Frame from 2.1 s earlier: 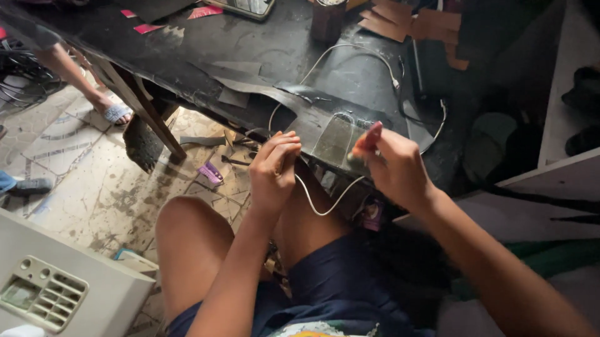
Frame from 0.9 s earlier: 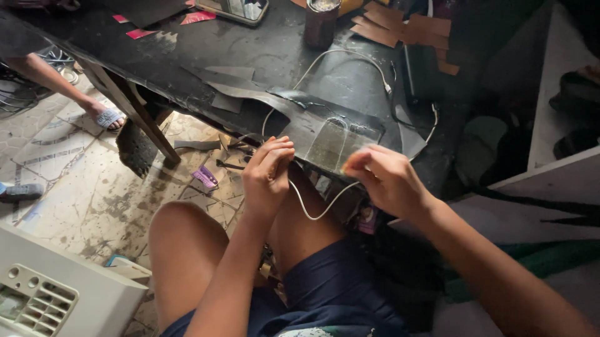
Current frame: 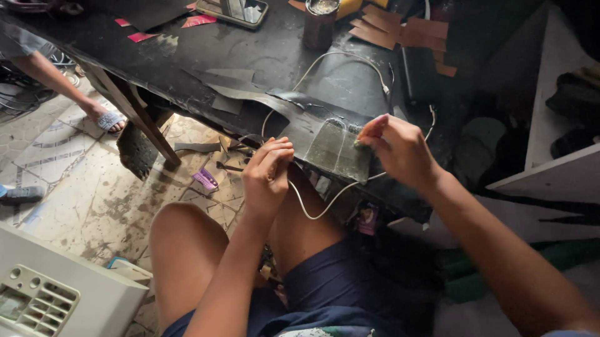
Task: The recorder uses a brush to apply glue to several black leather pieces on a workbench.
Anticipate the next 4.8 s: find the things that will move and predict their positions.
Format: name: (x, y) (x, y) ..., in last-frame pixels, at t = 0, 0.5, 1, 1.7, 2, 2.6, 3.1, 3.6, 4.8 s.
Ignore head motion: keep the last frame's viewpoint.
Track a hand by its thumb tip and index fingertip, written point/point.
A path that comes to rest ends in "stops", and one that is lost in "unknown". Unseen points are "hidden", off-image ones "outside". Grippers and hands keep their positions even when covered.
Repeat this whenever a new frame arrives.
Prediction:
red-handled glue brush: (372, 129) (419, 85) (386, 104) (370, 100) (398, 97) (386, 7) outside outside outside
large black leather piece: (305, 128) (304, 128) (303, 125) (304, 125) (301, 126) (308, 130) (317, 137) stops
round metal glue can lid: (322, 6) (322, 6) (322, 6) (322, 6) (322, 6) (322, 6) outside (331, 4) outside
left hand: (287, 154)/(290, 149) (287, 153)/(289, 148) (287, 153)/(289, 147) (286, 152)/(289, 147) (286, 152)/(288, 148) (281, 156)/(292, 148) outside outside outside
right hand: (362, 144)/(365, 143) (392, 101)/(392, 95) (369, 121)/(375, 117) (359, 118)/(363, 115) (387, 110)/(387, 108) outside outside outside outside

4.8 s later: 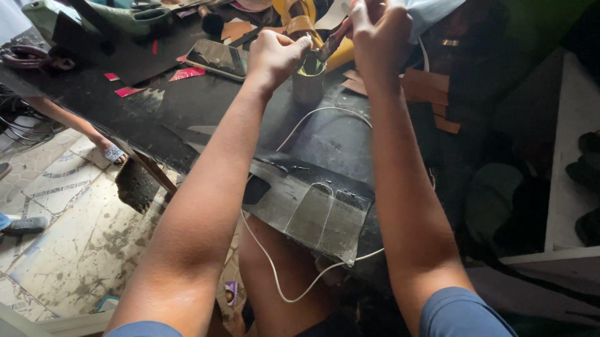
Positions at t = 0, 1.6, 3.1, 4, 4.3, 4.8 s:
red-handled glue brush: (339, 34) hidden (355, 206) (336, 207) (327, 226) (345, 207)
round metal glue can lid: (308, 49) (287, 81) stops
left hand: (309, 40)/(298, 52) (224, 250)/(223, 217) (266, 250)/(262, 247) stops
right hand: (355, 1)/(355, 5) outside (341, 214)/(347, 213) (327, 212)/(333, 211) (323, 224)/(330, 225) (331, 215)/(335, 214)

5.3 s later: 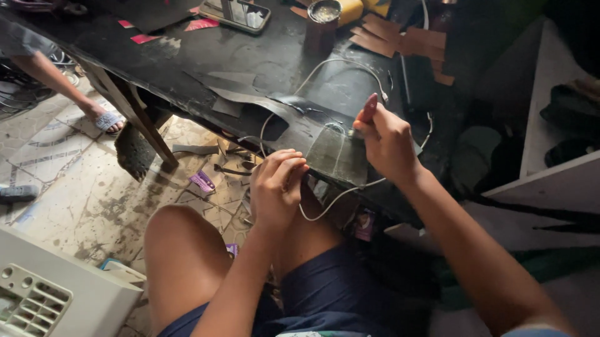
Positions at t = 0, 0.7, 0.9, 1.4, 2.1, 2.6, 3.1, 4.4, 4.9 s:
red-handled glue brush: (366, 113) (358, 113) (395, 97) (367, 118) (366, 137) (390, 117) (388, 121) (364, 157) (362, 164)
right hand: (360, 121)/(365, 118) (353, 121)/(359, 117) (377, 107)/(381, 106) (364, 125)/(366, 121) (363, 146)/(363, 137) (368, 129)/(385, 127) (372, 130)/(380, 127) (352, 162)/(358, 161) (356, 166)/(362, 165)

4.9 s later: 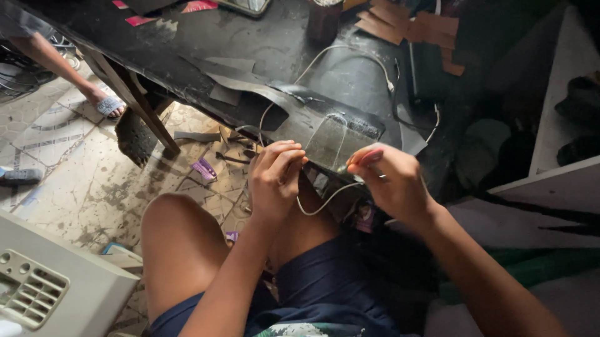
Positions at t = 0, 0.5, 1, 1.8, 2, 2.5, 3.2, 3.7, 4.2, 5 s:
red-handled glue brush: (364, 161) (378, 162) (405, 131) (378, 97) (460, 20) (415, 48) (451, 53) (438, 50) (433, 49) (432, 41)
large black leather piece: (306, 122) (307, 122) (305, 122) (309, 123) (315, 122) (324, 125) (326, 32) (161, 21) (158, 41) (160, 18)
left hand: (302, 159)/(300, 153) (303, 159)/(302, 154) (302, 158)/(300, 154) (302, 160)/(301, 154) (302, 160)/(303, 153) (282, 111)/(269, 101) (271, 6)/outside (110, 6)/outside (126, 23)/outside (239, 82)/(239, 60)
right hand: (357, 163)/(363, 161) (368, 162)/(370, 161) (388, 133)/(391, 130) (370, 95)/(375, 96) (437, 21)/(437, 21) (417, 39)/(411, 42) (445, 47)/(448, 41) (432, 45)/(432, 41) (425, 42)/(427, 42) (421, 40)/(426, 37)

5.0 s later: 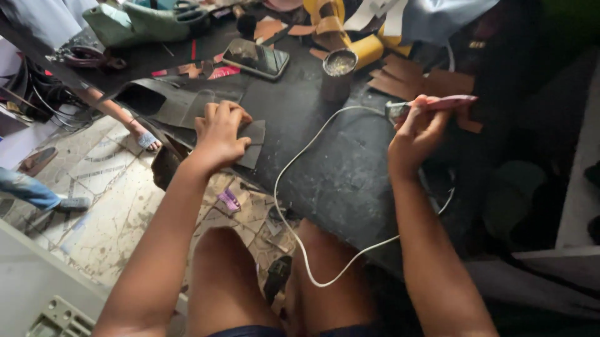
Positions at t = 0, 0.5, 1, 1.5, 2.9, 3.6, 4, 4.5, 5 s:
red-handled glue brush: (429, 105) (435, 113) (431, 113) (426, 110) (361, 40) (379, 50) (386, 88) (396, 145) (359, 163)
small rounded leather piece: (249, 132) (333, 160) (349, 186) (349, 186) (349, 186) (349, 186) (349, 186) (349, 186) (339, 188)
round metal glue can lid: (340, 63) (340, 63) (340, 63) (339, 69) (337, 69) (333, 68) stops
left hand: (249, 143)/(249, 123) (330, 152)/(315, 135) (339, 88)/(325, 65) (343, 65)/(333, 58) (335, 61)/(338, 60) (332, 63)/(337, 65) (346, 77)/(330, 56) (326, 216)/(326, 206) (332, 226)/(333, 211)
right hand: (418, 104)/(424, 100) (429, 107)/(431, 103) (428, 108)/(426, 106) (421, 103)/(420, 101) (359, 32)/(369, 33) (399, 19)/(390, 28) outside (403, 134)/(402, 134) (350, 172)/(353, 168)

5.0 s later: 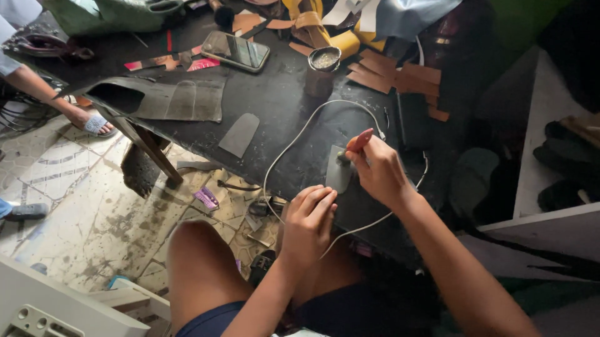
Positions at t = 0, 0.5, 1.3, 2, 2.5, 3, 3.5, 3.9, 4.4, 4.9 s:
red-handled glue brush: (356, 145) (354, 157) (350, 138) (348, 131) (338, 138) (337, 131) (337, 143) (341, 143) (340, 167) (341, 163)
left hand: (333, 207)/(334, 193) (333, 206)/(332, 192) (332, 205)/(333, 192) (333, 204)/(335, 191) (332, 204)/(334, 191) (333, 204)/(334, 192) (331, 205)/(333, 192) (330, 206)/(332, 191) (304, 157)/(319, 139) (303, 155)/(317, 138)
right hand: (348, 154)/(351, 151) (349, 163)/(351, 158) (346, 148)/(350, 145) (343, 148)/(347, 142) (337, 147)/(343, 142) (334, 146)/(341, 140) (336, 155)/(342, 149) (339, 155)/(344, 150) (340, 175)/(346, 169) (340, 175)/(343, 167)

